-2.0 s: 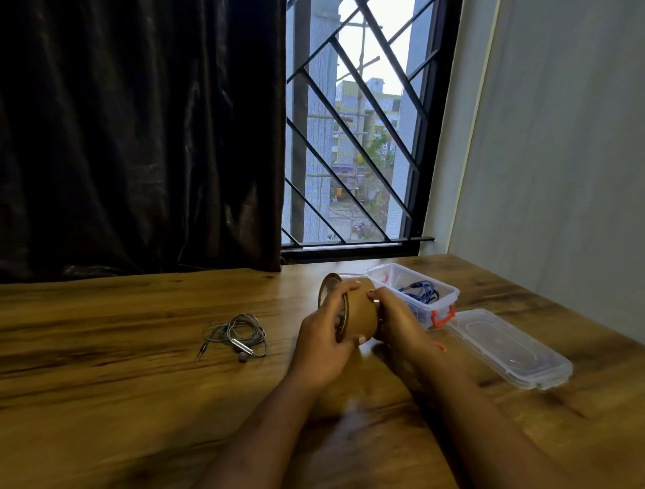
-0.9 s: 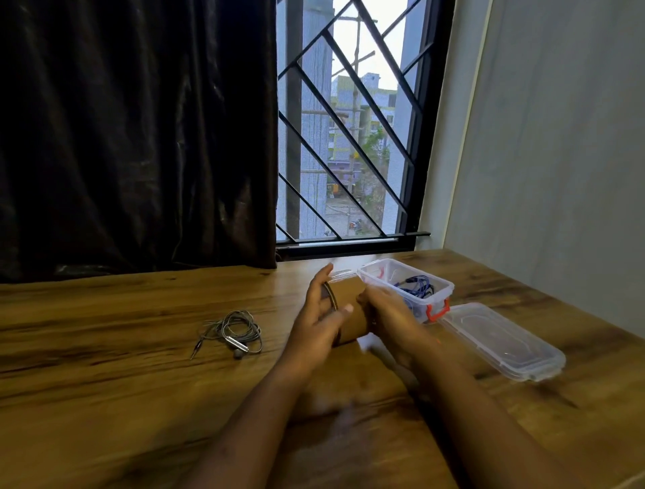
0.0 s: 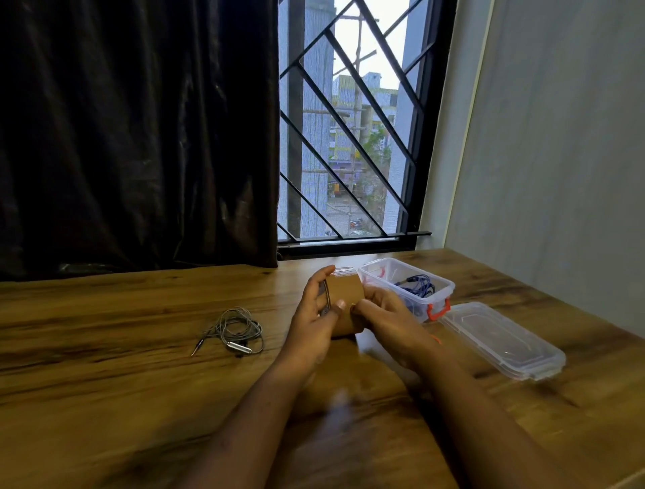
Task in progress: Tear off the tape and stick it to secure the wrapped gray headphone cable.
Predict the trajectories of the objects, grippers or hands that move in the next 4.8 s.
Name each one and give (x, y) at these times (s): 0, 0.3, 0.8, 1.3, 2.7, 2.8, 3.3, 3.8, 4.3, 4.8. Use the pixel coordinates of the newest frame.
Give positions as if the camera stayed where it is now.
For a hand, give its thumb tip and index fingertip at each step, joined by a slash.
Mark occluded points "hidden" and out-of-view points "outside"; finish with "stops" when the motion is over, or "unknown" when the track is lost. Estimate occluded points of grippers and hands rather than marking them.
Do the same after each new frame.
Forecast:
brown packing tape roll: (345, 301) (345, 301) (347, 303) (348, 303) (335, 310) stops
left hand: (345, 299)/(339, 264) (345, 298)/(342, 262) (348, 300)/(345, 265) (348, 302)/(342, 266) (324, 284)/(331, 270) (323, 284)/(330, 270) (315, 280)/(333, 275) stops
right hand: (353, 306)/(338, 298) (353, 309)/(337, 297) (357, 302)/(342, 295) (357, 300)/(340, 298) (337, 318)/(334, 278) (336, 320)/(335, 281) (324, 327)/(335, 284) (324, 325)/(338, 281) (325, 324)/(353, 306) (326, 313)/(339, 303)

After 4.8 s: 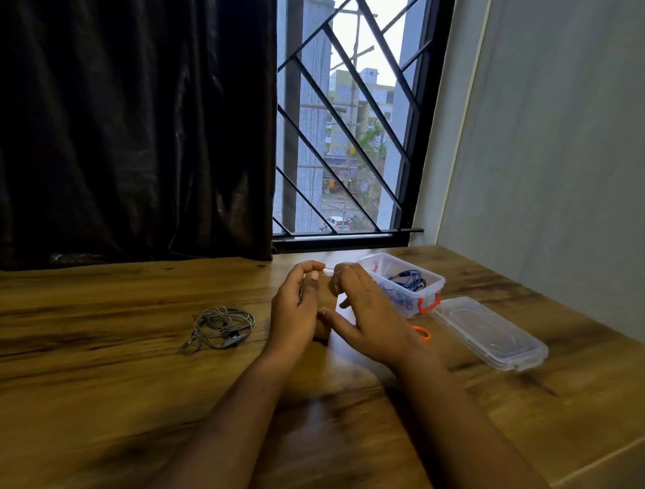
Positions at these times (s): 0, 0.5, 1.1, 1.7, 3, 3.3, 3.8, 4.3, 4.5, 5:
brown packing tape roll: (324, 300) (323, 301) (330, 301) (325, 300) (322, 290) stops
left hand: (313, 273)/(327, 266) (314, 273)/(325, 267) (322, 274)/(335, 266) (313, 274)/(327, 267) (342, 301)/(332, 272) (345, 304)/(335, 274) (347, 307)/(338, 270) (342, 322)/(349, 285) (343, 320)/(348, 285) (342, 318)/(345, 280)
right hand: (320, 304)/(332, 295) (321, 297)/(329, 296) (323, 310)/(333, 272) (319, 306)/(341, 301) (350, 298)/(345, 294) (354, 304)/(347, 297) (357, 289)/(352, 292) (357, 300)/(349, 314) (352, 296)/(351, 300) (341, 307)/(348, 297)

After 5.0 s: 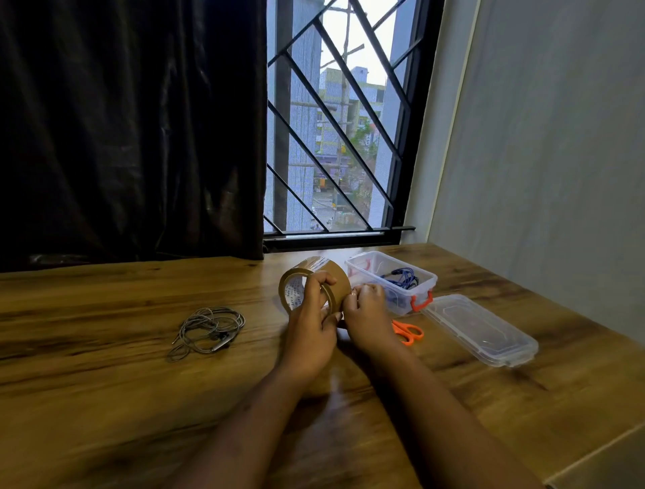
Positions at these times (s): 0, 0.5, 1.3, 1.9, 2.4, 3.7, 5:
left hand: (335, 317)/(337, 279) (339, 312)/(329, 274) (333, 315)/(335, 277) (337, 311)/(327, 278) (333, 315)/(333, 282) (334, 313)/(334, 282) (329, 290)/(302, 269)
right hand: (334, 306)/(340, 295) (348, 287)/(344, 291) (355, 295)/(351, 297) (344, 285)/(339, 286) (354, 292)/(348, 294) (347, 291)/(340, 299) (333, 287)/(328, 294)

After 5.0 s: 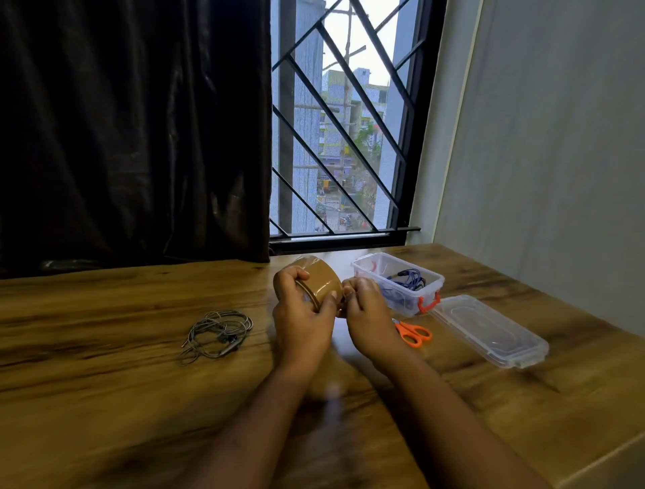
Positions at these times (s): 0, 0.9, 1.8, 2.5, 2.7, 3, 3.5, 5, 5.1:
brown packing tape roll: (313, 285) (309, 288) (332, 291) (327, 304) (329, 300) (325, 301) (313, 292) stops
orange-handled scissors: (405, 330) (405, 330) (405, 330) (405, 330) (405, 330) (405, 330) (405, 330) (359, 334) (352, 335)
left hand: (336, 292)/(309, 271) (331, 288)/(322, 279) (322, 284)/(319, 269) (340, 302)/(342, 286) (335, 306)/(337, 287) (337, 303)/(334, 281) (311, 315)/(324, 316) (303, 294)/(302, 296) (300, 295)/(301, 297)
right hand: (340, 289)/(335, 296) (344, 294)/(339, 295) (366, 284)/(356, 286) (354, 294)/(346, 297) (397, 283)/(387, 284) (373, 281)/(366, 277) (343, 316)/(340, 314) (366, 342)/(365, 339) (353, 341)/(361, 344)

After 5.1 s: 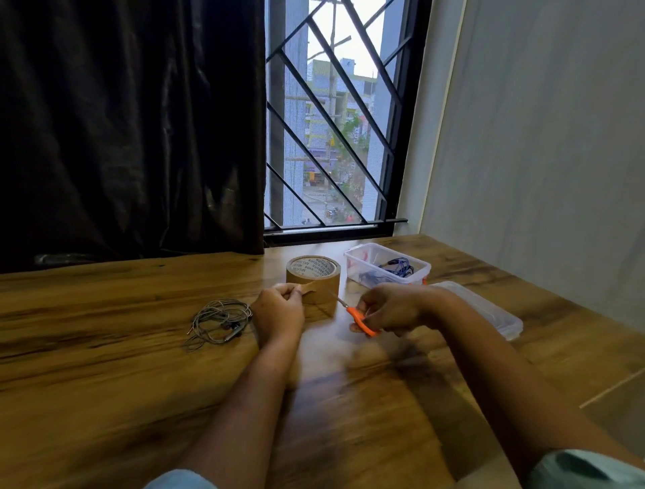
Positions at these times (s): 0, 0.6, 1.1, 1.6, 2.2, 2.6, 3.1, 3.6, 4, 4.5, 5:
orange-handled scissors: (355, 314) (332, 284) (331, 283) (335, 283) (350, 322) (389, 323) (392, 322) stops
small piece of brown tape: hidden hidden hidden hidden (287, 278) (289, 270) (302, 263) (292, 255) (292, 254) (271, 259) (240, 273)
left hand: (299, 284)/(299, 286) (305, 293)/(306, 296) (303, 293)/(305, 296) (302, 296)/(303, 300) (294, 291)/(288, 277) (310, 296)/(295, 266) (315, 311)/(310, 266) (302, 312)/(294, 254) (304, 310)/(294, 254) (260, 286)/(271, 266) (223, 291)/(239, 273)
right hand: (350, 324)/(357, 327) (317, 272)/(337, 304) (317, 274)/(336, 301) (320, 280)/(334, 301) (363, 336)/(360, 335) (393, 330)/(393, 321) (336, 305)/(329, 276) (328, 290)/(331, 282) (336, 287)/(332, 282) (278, 247)/(274, 252) (242, 270)/(244, 272)

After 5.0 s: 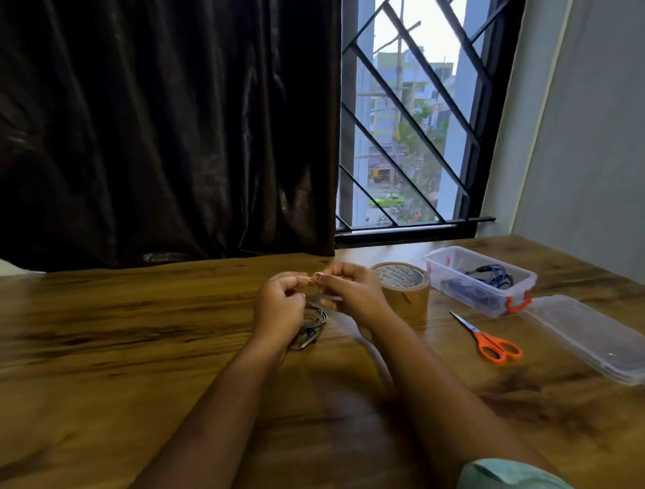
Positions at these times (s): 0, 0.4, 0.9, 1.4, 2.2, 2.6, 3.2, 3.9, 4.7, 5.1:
coiled gray headphone cable: (308, 327) (308, 327) (295, 333) (294, 326) (292, 312) (300, 307) (295, 313) (296, 316) (301, 317) (303, 312)
small piece of brown tape: (313, 278) (320, 272) (307, 269) (303, 268) (304, 254) (317, 246) (310, 292) (309, 292) (309, 293) (313, 287)
left hand: (297, 295)/(313, 278) (262, 297)/(272, 281) (303, 309)/(300, 307) (302, 311)/(297, 310) (299, 278)/(286, 264) (297, 285)/(307, 275) (289, 285)/(299, 295) (310, 295)/(304, 299) (304, 295)/(305, 294) (307, 290)/(315, 271)
right hand: (316, 275)/(318, 277) (328, 272)/(327, 275) (315, 309)/(311, 271) (316, 302)/(308, 268) (302, 310)/(309, 260) (300, 296)/(317, 254) (315, 294)/(306, 291) (312, 301)/(306, 289) (316, 284)/(310, 288) (313, 282)/(309, 290)

